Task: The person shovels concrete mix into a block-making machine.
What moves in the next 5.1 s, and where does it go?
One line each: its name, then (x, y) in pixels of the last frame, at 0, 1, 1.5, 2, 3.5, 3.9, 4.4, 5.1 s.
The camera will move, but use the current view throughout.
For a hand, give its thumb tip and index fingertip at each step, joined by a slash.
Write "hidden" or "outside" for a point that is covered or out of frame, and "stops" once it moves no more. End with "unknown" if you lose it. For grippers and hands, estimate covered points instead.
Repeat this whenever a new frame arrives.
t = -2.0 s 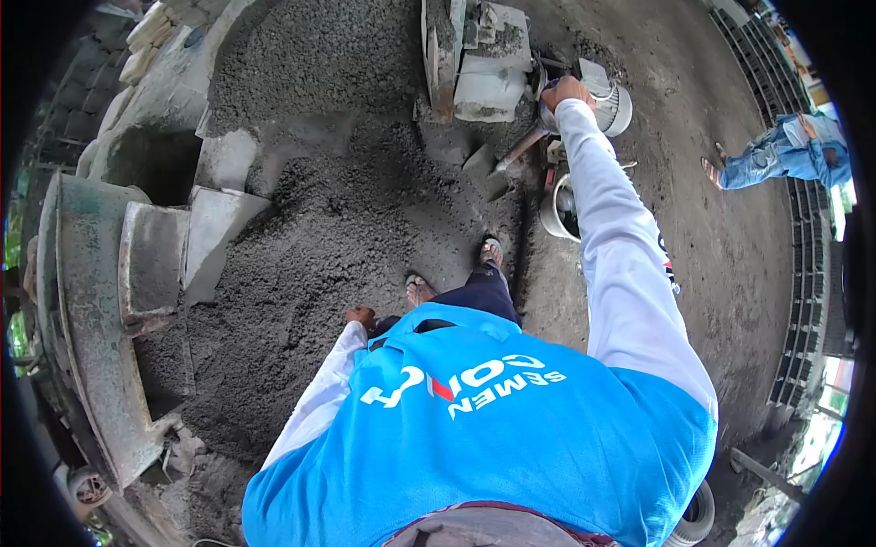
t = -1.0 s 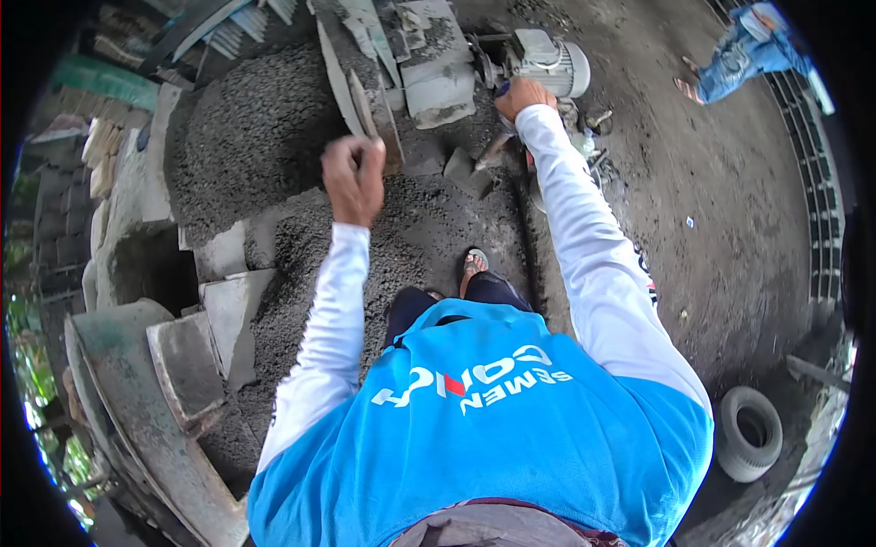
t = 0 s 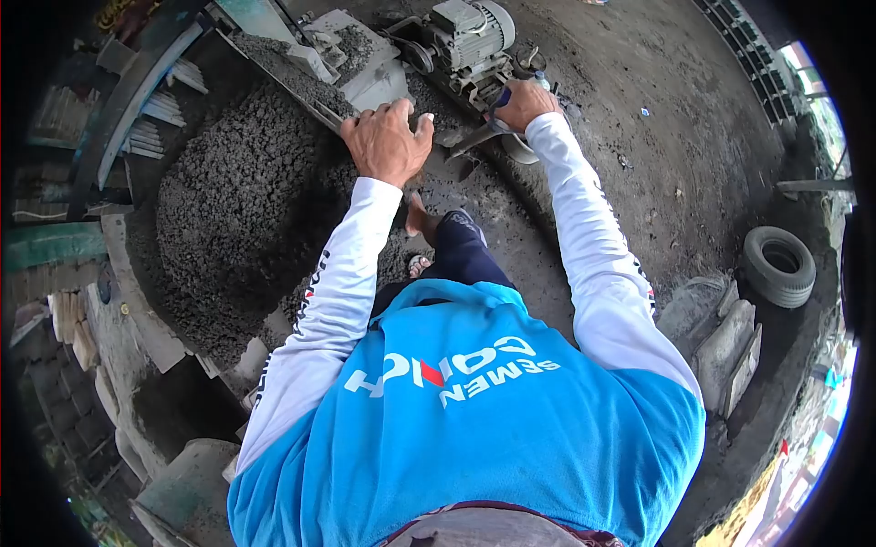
shovel with wooden shaft and blue grip: (472, 139) (512, 169) (558, 204) (599, 238) (602, 423) (618, 450) (634, 435) (655, 404)
left hand: (425, 117)/(405, 116) (433, 120)/(414, 120) (441, 129)/(418, 124) (438, 131)/(401, 127) (623, 437)/(613, 436) (663, 463)/(660, 454) (682, 450)/(680, 443) (707, 404)/(706, 397)
right hand: (505, 111)/(508, 93) (558, 189)/(571, 186) (551, 242)/(555, 229) (579, 268)/(584, 258) (599, 414)/(596, 411) (597, 436)/(586, 434) (605, 425)/(600, 422) (626, 394)/(612, 393)

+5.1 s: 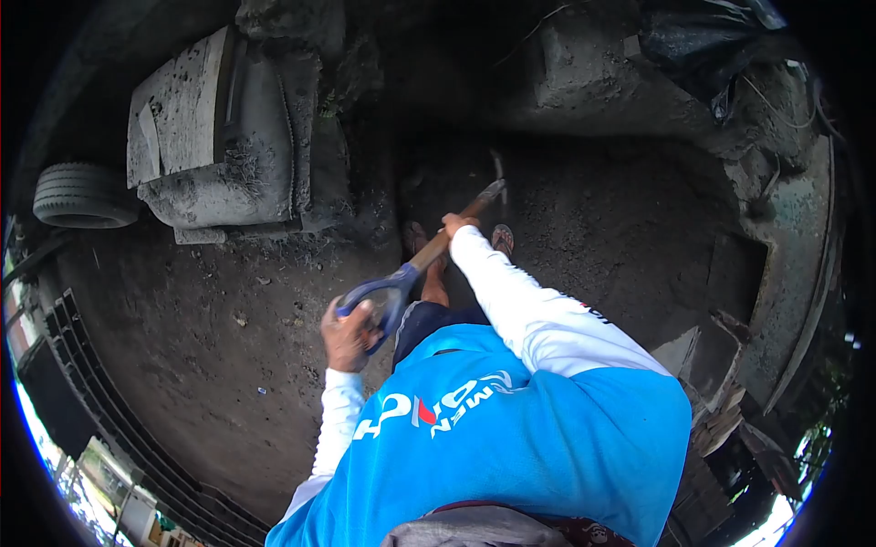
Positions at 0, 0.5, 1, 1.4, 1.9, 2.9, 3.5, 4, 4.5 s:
shovel with wooden shaft and blue grip: (438, 243) (387, 237) (427, 226) (391, 243) (481, 307) (472, 313) (462, 298) (451, 261) (473, 270)
left hand: (369, 301)/(363, 301) (326, 306)/(318, 305) (363, 290)/(359, 291) (306, 328)/(326, 328) (477, 267)/(476, 266) (479, 312)/(475, 316) (470, 298)/(466, 301) (455, 257)/(451, 260) (484, 273)/(482, 276)
right hand: (448, 219)/(462, 222) (388, 214)/(408, 215) (431, 199)/(452, 203) (389, 215)/(408, 216) (517, 348)/(507, 325) (498, 397)/(500, 398) (481, 389)/(483, 390) (465, 359)/(463, 353) (498, 360)/(498, 363)

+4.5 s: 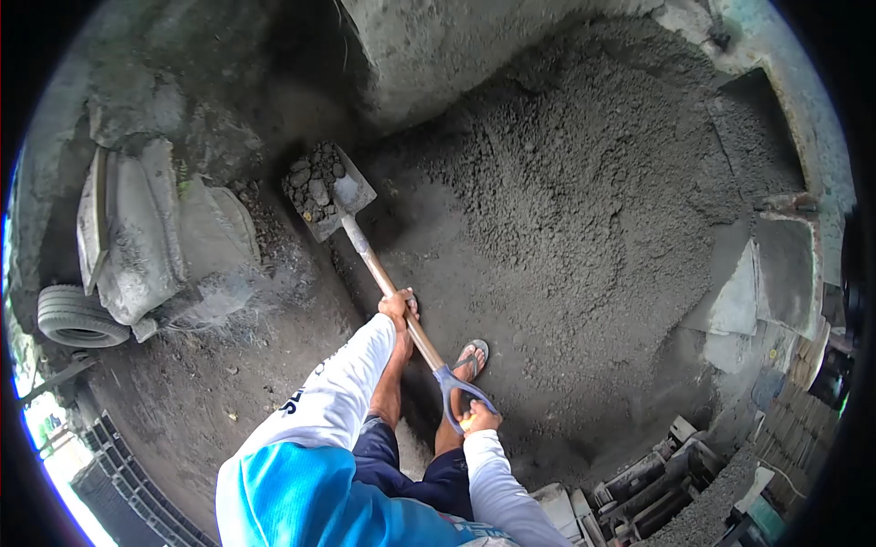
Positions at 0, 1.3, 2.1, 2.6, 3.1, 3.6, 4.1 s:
shovel with wooden shaft and blue grip: (389, 290) (171, 254) (257, 417) (336, 486) (362, 499) (374, 491) (326, 478)
left hand: (409, 290)/(409, 294) (175, 280)/(195, 304) (244, 388)/(253, 394) (325, 466)/(331, 466) (339, 483)/(347, 481) (358, 390)/(370, 390) (326, 372)/(323, 383)
right hand: (474, 400)/(475, 405) (498, 395)/(498, 398) (428, 339)/(437, 329) (356, 384)/(360, 363) (464, 420)/(471, 405) outside (368, 500)/(376, 462)

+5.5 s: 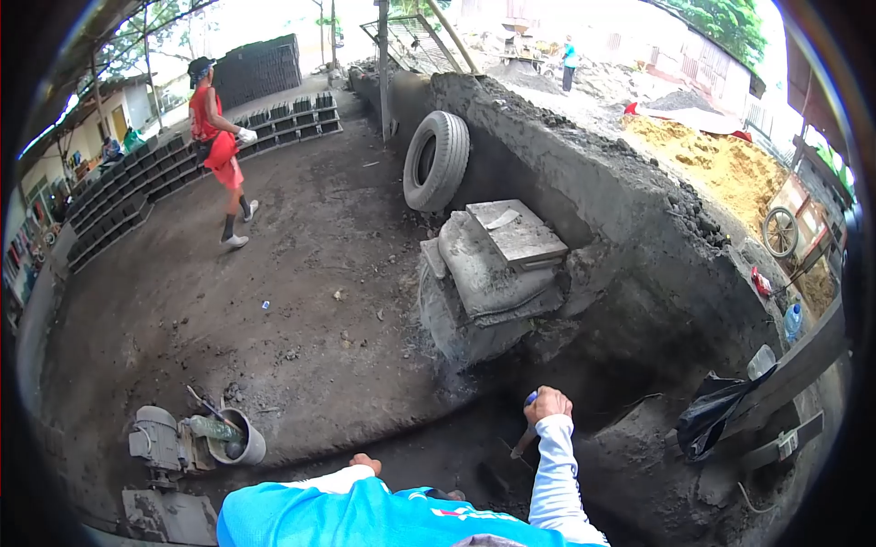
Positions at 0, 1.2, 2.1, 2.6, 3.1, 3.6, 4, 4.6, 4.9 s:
shovel with wooden shaft and blue grip: (524, 438) (460, 418) (461, 395) (438, 418) (434, 412) (405, 422) (385, 426) hidden hidden
left hand: (371, 465)/(366, 464) (373, 486)/(371, 487) (392, 478)/(387, 478) (491, 396)/(478, 386) (464, 388)/(452, 381) (406, 350)/(388, 344) (381, 365)/(362, 362) (379, 364)/(360, 362) (399, 357)/(384, 359)
right hand: (538, 403)/(540, 401) (485, 398)/(489, 394) (465, 382)/(467, 378) (427, 415)/(428, 411) (407, 414)/(410, 410) (391, 400)/(394, 395) (378, 399)/(381, 394) (343, 395)/(346, 391) (347, 374)/(351, 371)

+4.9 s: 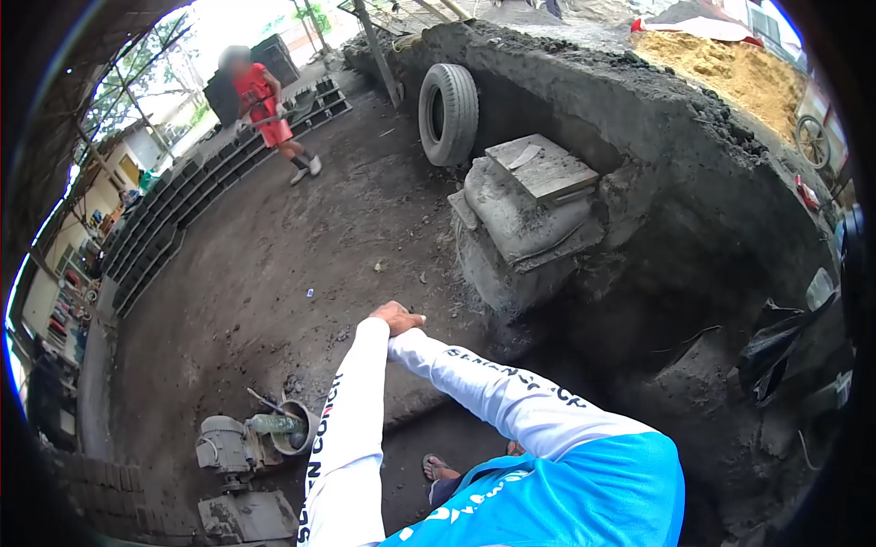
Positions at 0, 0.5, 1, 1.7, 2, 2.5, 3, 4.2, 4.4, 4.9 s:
shovel with wooden shaft and blue grip: hidden hidden hidden hidden hidden hidden (481, 330) (305, 518) (286, 526) (275, 513)
left hand: (423, 321)/(410, 326) (452, 311)/(457, 307) (477, 307)/(471, 307) (486, 296)/(474, 304) (483, 294)/(470, 303) (589, 258)/(589, 195) (379, 377)/(377, 381) (363, 522)/(374, 523) outside outside
right hand: (375, 347)/(380, 344) (414, 331)/(418, 327) (427, 326)/(432, 323) (436, 323)/(441, 320) (434, 325)/(439, 322) (424, 327)/(431, 321) (462, 321)/(476, 304) (274, 480)/(267, 466) (268, 490)/(259, 478) (270, 504)/(261, 493)

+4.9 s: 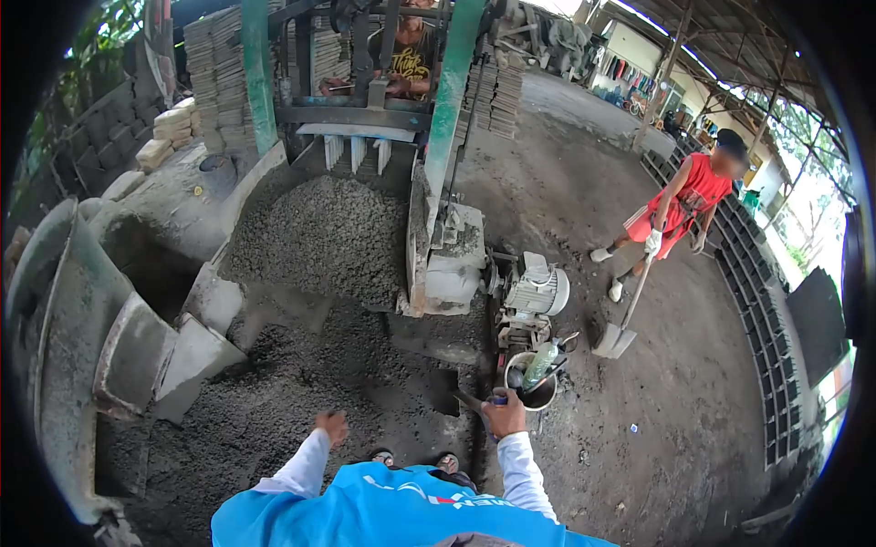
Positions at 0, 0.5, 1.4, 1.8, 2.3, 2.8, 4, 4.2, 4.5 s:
shovel with wooden shaft and blue grip: (469, 401) (494, 394) (488, 362) (493, 356) hidden hidden (501, 356) (500, 350) (497, 344)
left hand: (339, 411)/(342, 415) (432, 237)/(404, 222) (420, 255)/(401, 239) (421, 254)/(402, 239) (418, 250)/(396, 228) (536, 256)/(525, 229) (413, 248)/(405, 240) stops
right hand: (483, 406)/(497, 394) (498, 400)/(514, 387) (503, 337)/(515, 325) (507, 329)/(518, 318) (528, 351)/(529, 346) (542, 399)/(549, 392) (514, 329)/(517, 329) (512, 323)/(516, 322) (505, 314)/(514, 312)

